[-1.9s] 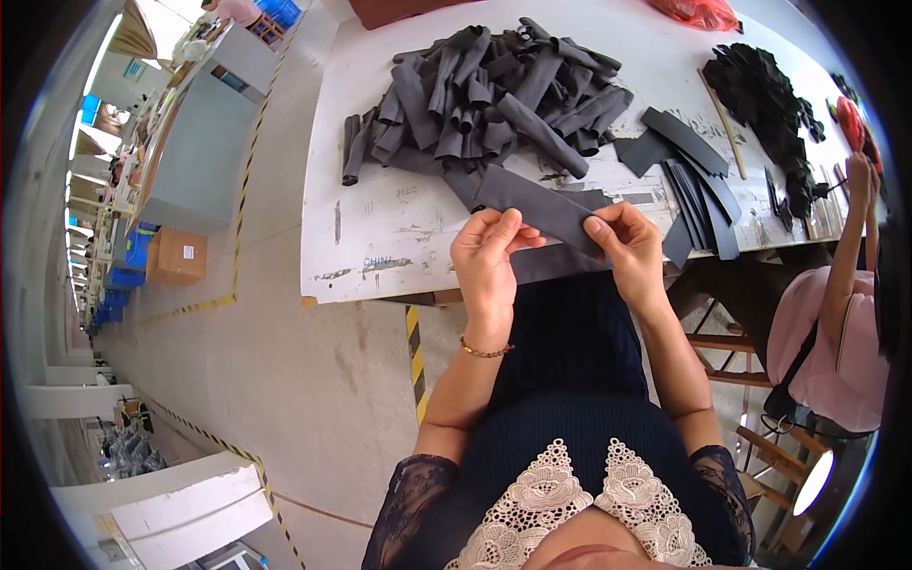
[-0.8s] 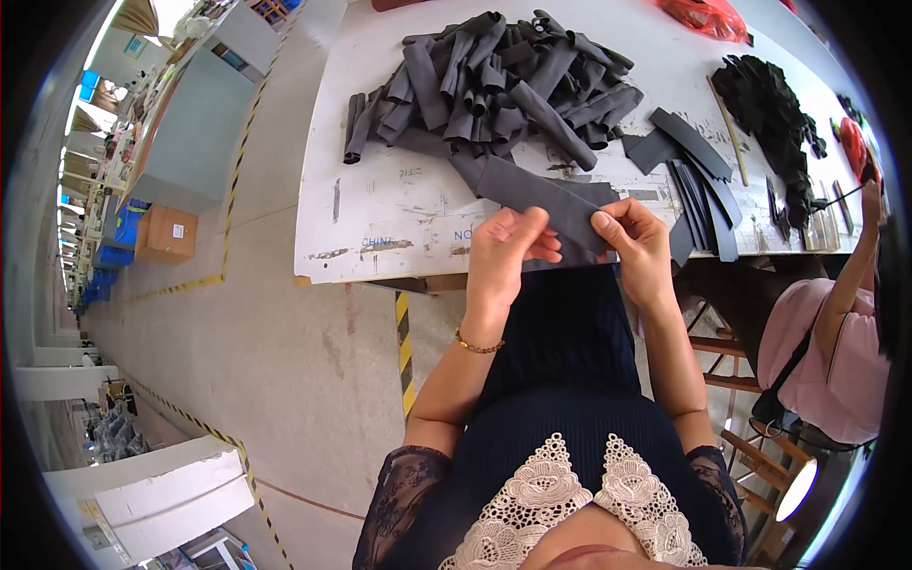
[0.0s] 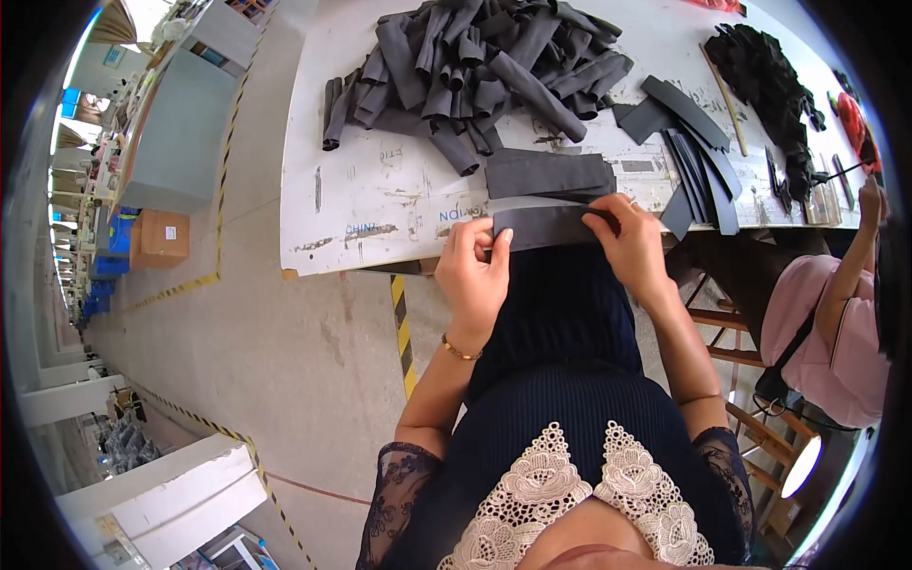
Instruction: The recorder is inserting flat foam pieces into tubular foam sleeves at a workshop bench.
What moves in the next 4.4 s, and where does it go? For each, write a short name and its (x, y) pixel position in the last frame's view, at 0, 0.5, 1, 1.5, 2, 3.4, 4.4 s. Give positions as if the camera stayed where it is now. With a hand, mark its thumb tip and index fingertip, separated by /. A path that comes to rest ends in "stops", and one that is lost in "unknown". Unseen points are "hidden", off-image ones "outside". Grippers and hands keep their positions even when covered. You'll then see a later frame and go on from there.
gray foam sleeve: (453, 148) (453, 148) (446, 162) (472, 161) (469, 140) (466, 153) (463, 168)
flat black foam piece: hidden hidden hidden (685, 127) (589, 187) (578, 166) (555, 196)
left hand: (509, 232)/(489, 224) (482, 207)/(465, 199) (442, 164)/(444, 168) (492, 188)/(492, 173) (498, 156)/(503, 141) (533, 171)/(489, 130) (513, 154)/(536, 146)
right hand: (588, 219)/(599, 210) (641, 193)/(650, 190) (677, 125)/(677, 118) (677, 140)/(673, 127) (600, 225)/(617, 204) (589, 205)/(577, 166) (579, 234)/(584, 205)

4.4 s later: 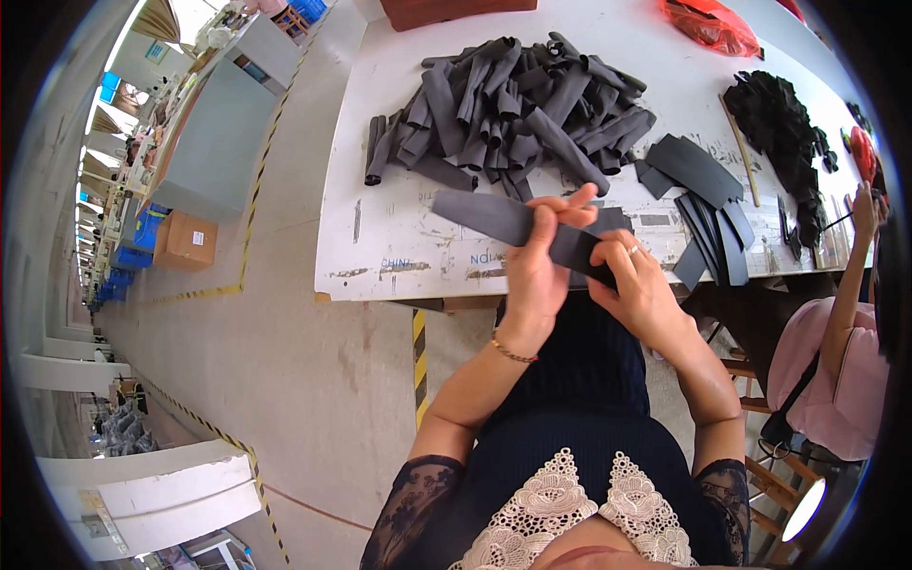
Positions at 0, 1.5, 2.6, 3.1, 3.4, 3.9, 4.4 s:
gray foam sleeve: (494, 219) (508, 225) (538, 229) (531, 248) (549, 242) (558, 241) (563, 271)
left hand: (539, 209)/(560, 202) (533, 208)/(558, 193) (469, 232)/(466, 221) (462, 226)/(470, 220) (507, 250)/(526, 255) (538, 244)/(545, 250) (524, 271)/(508, 251)
right hand: (594, 283)/(600, 257) (584, 256)/(589, 249) (603, 219)/(605, 219) (587, 262)/(595, 252) (603, 268)/(607, 259) (613, 254)/(607, 255) (605, 268)/(611, 258)

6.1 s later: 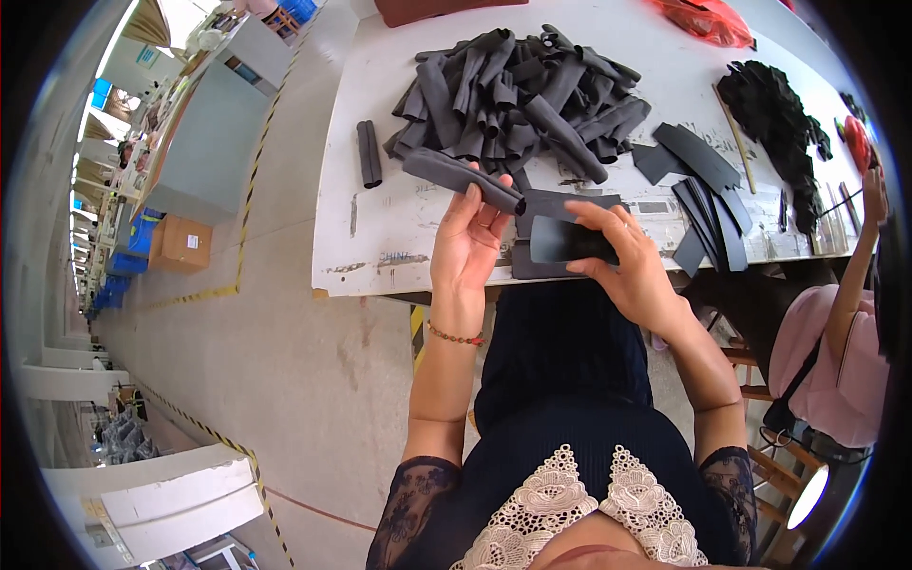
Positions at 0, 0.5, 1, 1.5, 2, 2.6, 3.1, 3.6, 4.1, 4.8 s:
gray foam sleeve: (462, 180) (489, 191) (471, 214) (469, 215) (480, 217) (499, 223) (526, 220) (529, 219) (543, 213) (544, 222)
flat black foam piece: (573, 242) (574, 212) (574, 218) (564, 241) (564, 244) hidden hidden hidden hidden hidden
left hand: (461, 184)/(474, 171) (490, 193)/(506, 183) (534, 222)/(489, 185) (535, 205)/(556, 197) (543, 214)/(566, 204) (528, 206)/(552, 191) (457, 218)/(464, 199) (459, 218)/(458, 201) (456, 224)/(457, 212) (474, 214)/(477, 209)
right hand: (577, 267)/(577, 230) (591, 233)/(579, 205) (578, 239)/(576, 186) (567, 271)/(573, 240) (573, 268)/(577, 247) (588, 256)/(592, 243) (604, 245)/(602, 235) (619, 250)/(608, 235) (612, 211)/(613, 207) (597, 235)/(600, 213)

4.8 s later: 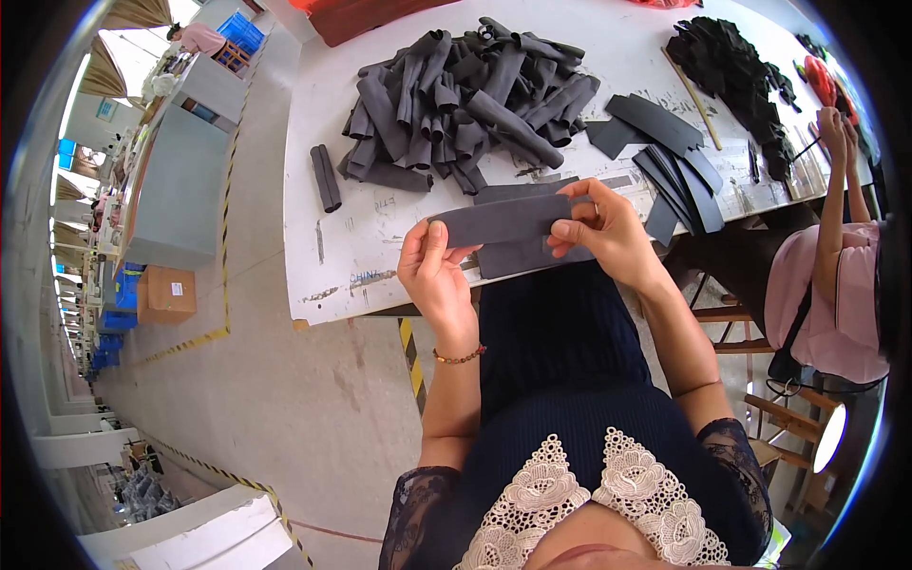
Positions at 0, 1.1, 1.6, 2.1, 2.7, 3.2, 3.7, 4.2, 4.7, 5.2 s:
gray foam sleeve: (500, 221) (521, 256) stops
gray foam sleeve: (325, 178) (305, 187) (411, 197) (427, 202) (441, 202) (437, 212) (423, 234) (432, 225) (466, 220) (486, 213)
flat black foam piece: (656, 121) (647, 119) (556, 197) (530, 233) (522, 225) (531, 215) (512, 250) (508, 235) hidden hidden
left hand: (433, 224)/(436, 218) (298, 182)/(298, 184) (394, 192)/(404, 180) (418, 186)/(429, 186) (433, 186)/(445, 190) (448, 198)/(444, 194) (483, 211)/(496, 187) (487, 202)/(504, 186) (453, 200)/(470, 174) (418, 225)/(423, 201)
right hand: (559, 224)/(560, 200) (639, 145)/(637, 134) (566, 237)/(580, 210) (556, 245)/(534, 213) (568, 229)/(538, 213) (562, 235)/(533, 202) (531, 268)/(528, 235) (543, 256)/(541, 225) (550, 240)/(551, 229) (556, 234)/(557, 226)

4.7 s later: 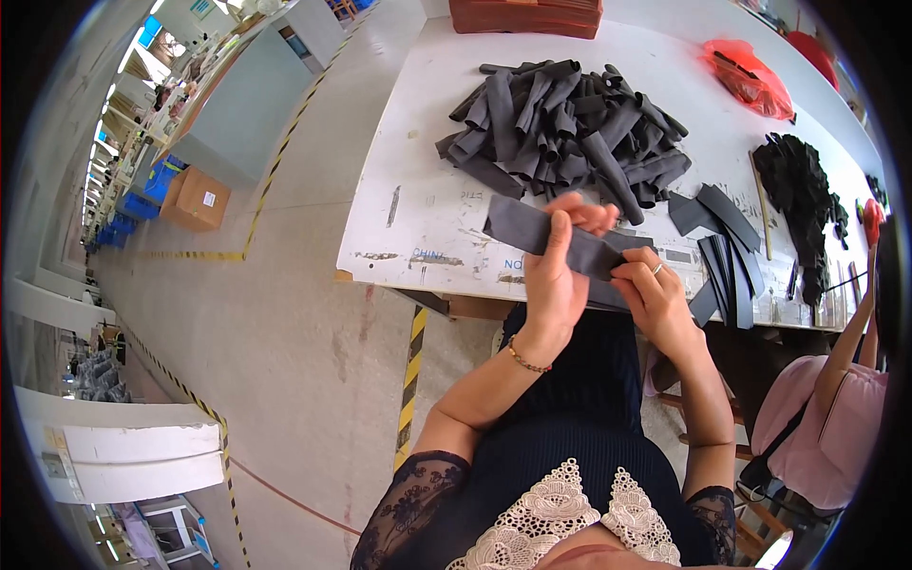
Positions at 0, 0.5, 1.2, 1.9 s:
gray foam sleeve: (550, 238) (568, 239) (563, 247) (561, 253)
left hand: (558, 216)/(578, 200) (511, 225)/(518, 206) (509, 233)/(507, 221) (507, 237)/(508, 231)
right hand: (617, 283)/(624, 274) (623, 280)/(630, 273) (617, 262)/(626, 255) (619, 266)/(618, 255)

